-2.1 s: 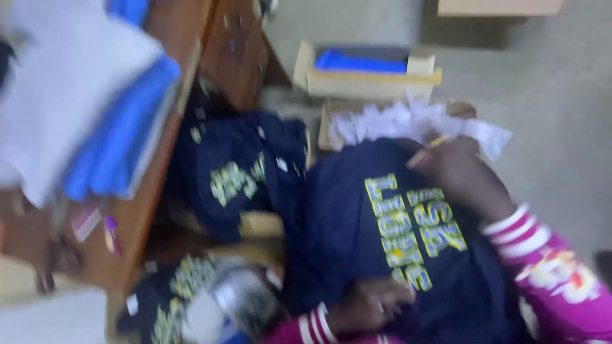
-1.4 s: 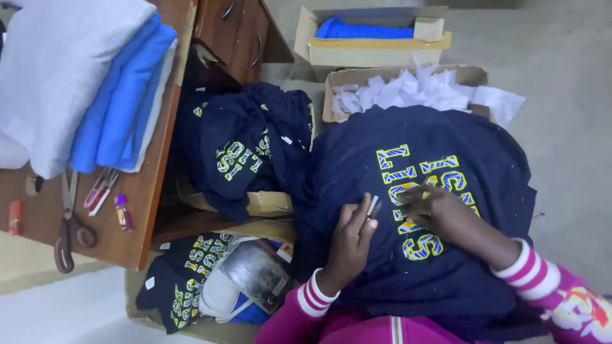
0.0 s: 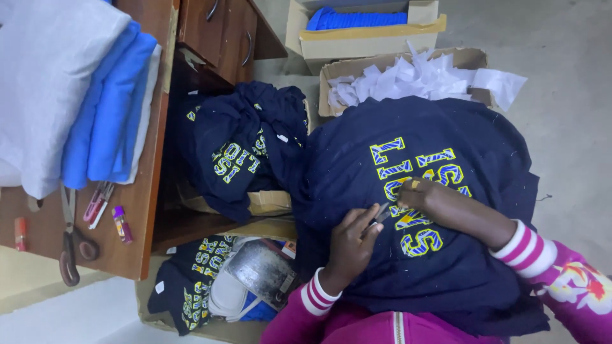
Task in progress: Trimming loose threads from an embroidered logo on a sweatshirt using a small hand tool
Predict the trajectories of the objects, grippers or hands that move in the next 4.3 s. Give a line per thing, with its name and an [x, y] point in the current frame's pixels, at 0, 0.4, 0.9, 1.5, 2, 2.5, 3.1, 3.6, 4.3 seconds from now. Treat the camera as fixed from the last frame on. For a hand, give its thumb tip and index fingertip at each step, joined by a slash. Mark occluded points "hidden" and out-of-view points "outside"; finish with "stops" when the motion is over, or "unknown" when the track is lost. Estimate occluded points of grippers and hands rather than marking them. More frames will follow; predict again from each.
small metal thread snips: [380, 215] [380, 216] [387, 218] [391, 215] [426, 274] [443, 299] [401, 243] [404, 242] [405, 247]
left hand: [381, 224]/[378, 205] [380, 222]/[379, 206] [386, 226]/[385, 208] [389, 221]/[394, 209] [431, 276]/[426, 276] [453, 304]/[455, 300] [397, 254]/[395, 231] [394, 249]/[398, 237] [397, 256]/[399, 239]
right hand: [402, 204]/[394, 206] [409, 208]/[408, 199] [410, 198]/[413, 202] [427, 188]/[419, 187] [531, 223]/[534, 215] [429, 230]/[412, 214] [451, 210]/[432, 207] [449, 213]/[436, 204] [453, 221]/[446, 204]

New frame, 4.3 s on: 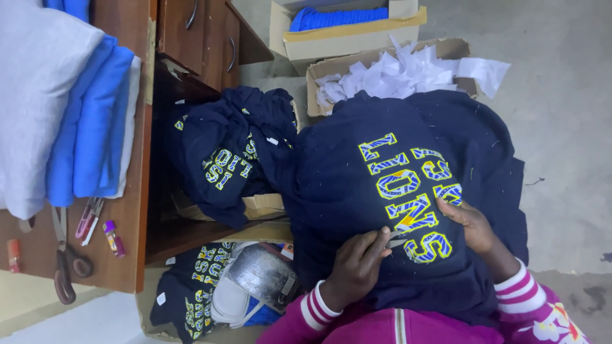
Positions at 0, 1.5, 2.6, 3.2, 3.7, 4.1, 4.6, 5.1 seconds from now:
small metal thread snips: [393, 239] [396, 233] [398, 227] [400, 223] [397, 223] [395, 219] [399, 219] [378, 212]
left hand: [387, 248]/[387, 232] [389, 244]/[391, 230] [396, 237]/[391, 217] [402, 232]/[399, 213] [393, 229]/[391, 211] [391, 227]/[390, 208] [390, 227]/[395, 212] [371, 220]/[374, 200]
right hand: [442, 210]/[435, 194] [444, 216]/[438, 197] [439, 208]/[429, 191] [436, 212]/[425, 192] [435, 212]/[423, 191] [434, 213]/[421, 193] [438, 210]/[423, 191] [442, 209]/[427, 198]

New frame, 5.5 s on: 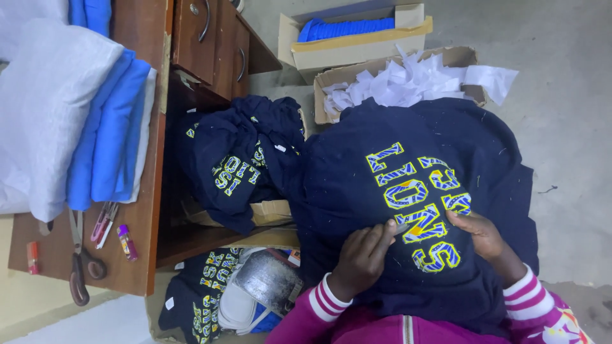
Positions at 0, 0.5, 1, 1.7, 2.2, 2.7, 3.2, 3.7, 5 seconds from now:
small metal thread snips: [397, 229] [393, 217] [387, 212] [398, 210] [377, 198] [376, 197] [387, 212] [386, 210] [378, 205]
left hand: [390, 236]/[393, 222] [385, 226]/[385, 209] [382, 221]/[381, 201] [389, 219]/[394, 202] [377, 206]/[374, 186] [370, 205]/[373, 191] [389, 224]/[378, 204] [389, 221]/[377, 203] [379, 216]/[370, 200]
right hand: [452, 222]/[444, 208] [453, 219]/[434, 211] [451, 233]/[431, 207] [422, 185]/[403, 195] [433, 177]/[417, 184] [437, 179]/[414, 179] stops

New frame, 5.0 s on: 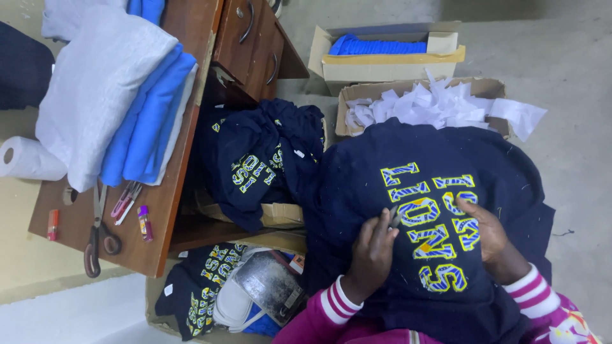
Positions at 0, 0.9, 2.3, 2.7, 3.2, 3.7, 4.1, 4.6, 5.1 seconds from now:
small metal thread snips: [394, 219] [391, 204] [431, 247] [439, 263] [447, 261] [445, 260] [448, 255] [448, 252] [445, 260]
left hand: [394, 230]/[387, 212] [396, 214]/[398, 194] [424, 253]/[430, 236] [435, 266]/[445, 256] [438, 267]/[446, 255] [437, 266]/[444, 251] [439, 263]/[447, 244] [439, 258]/[450, 244] [438, 262]/[447, 249]
right hand: [457, 202]/[431, 203] [468, 233]/[454, 224] [470, 235]/[453, 225] [471, 238]/[459, 230] [469, 237]/[455, 228] [471, 237]/[457, 230] [468, 241]/[453, 227] [469, 235]/[450, 227] [471, 233]/[456, 223]

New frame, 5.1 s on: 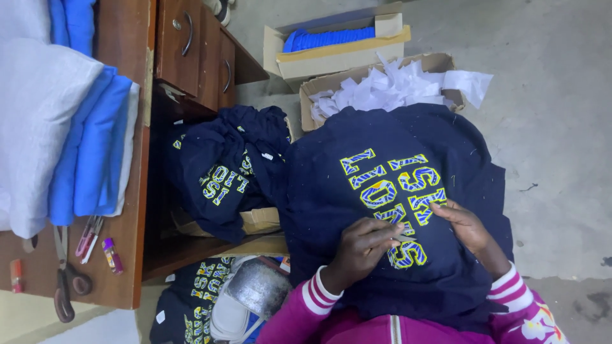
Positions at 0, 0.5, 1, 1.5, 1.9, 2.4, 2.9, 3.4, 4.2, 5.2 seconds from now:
small metal thread snips: [403, 238] [393, 237] [408, 265] [395, 255] [399, 254] [396, 244] [398, 237] hidden hidden hidden
left hand: [397, 241]/[402, 227] [395, 247]/[396, 228] [409, 275]/[413, 261] [396, 260]/[397, 245] [396, 259]/[397, 246] [391, 251]/[391, 233] [393, 244]/[395, 226] [303, 125]/[294, 103] [349, 129]/[338, 105] [364, 222]/[368, 202]
right hand: [432, 207]/[419, 199] [443, 229]/[415, 208] [439, 243]/[433, 228] [443, 237]/[432, 219] [444, 237]/[434, 221] [446, 238]/[433, 218] [447, 240]/[438, 221] [424, 261]/[416, 225] [425, 252]/[415, 222] [432, 227]/[427, 216]

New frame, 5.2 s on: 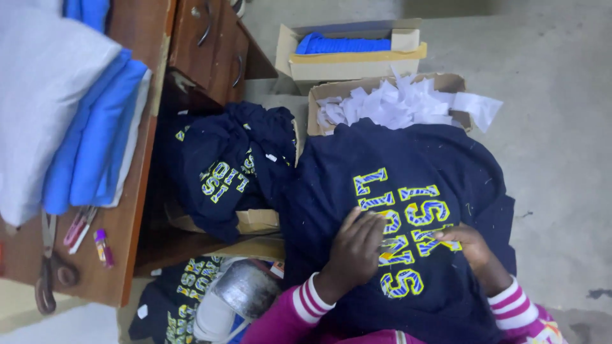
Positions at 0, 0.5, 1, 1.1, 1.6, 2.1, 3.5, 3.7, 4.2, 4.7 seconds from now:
small metal thread snips: hidden [363, 228] [397, 227] [400, 227] [396, 226] [394, 227] [429, 280] [423, 258] [412, 211] [416, 209]
left hand: [381, 241]/[385, 221] [368, 229]/[368, 208] [393, 236]/[391, 216] [395, 237]/[395, 218] [391, 235]/[391, 216] [389, 233]/[395, 215] [440, 295]/[453, 278] [419, 225]/[431, 212] [404, 224]/[405, 195] [410, 221]/[416, 200]
right hand: [440, 250]/[436, 239] [446, 238]/[436, 236] [438, 231]/[424, 229] [437, 233]/[424, 229] [440, 244]/[436, 238] [443, 245]/[438, 238] [446, 208]/[440, 196] [447, 215]/[445, 202] [447, 225]/[435, 213] [440, 223]/[436, 208]

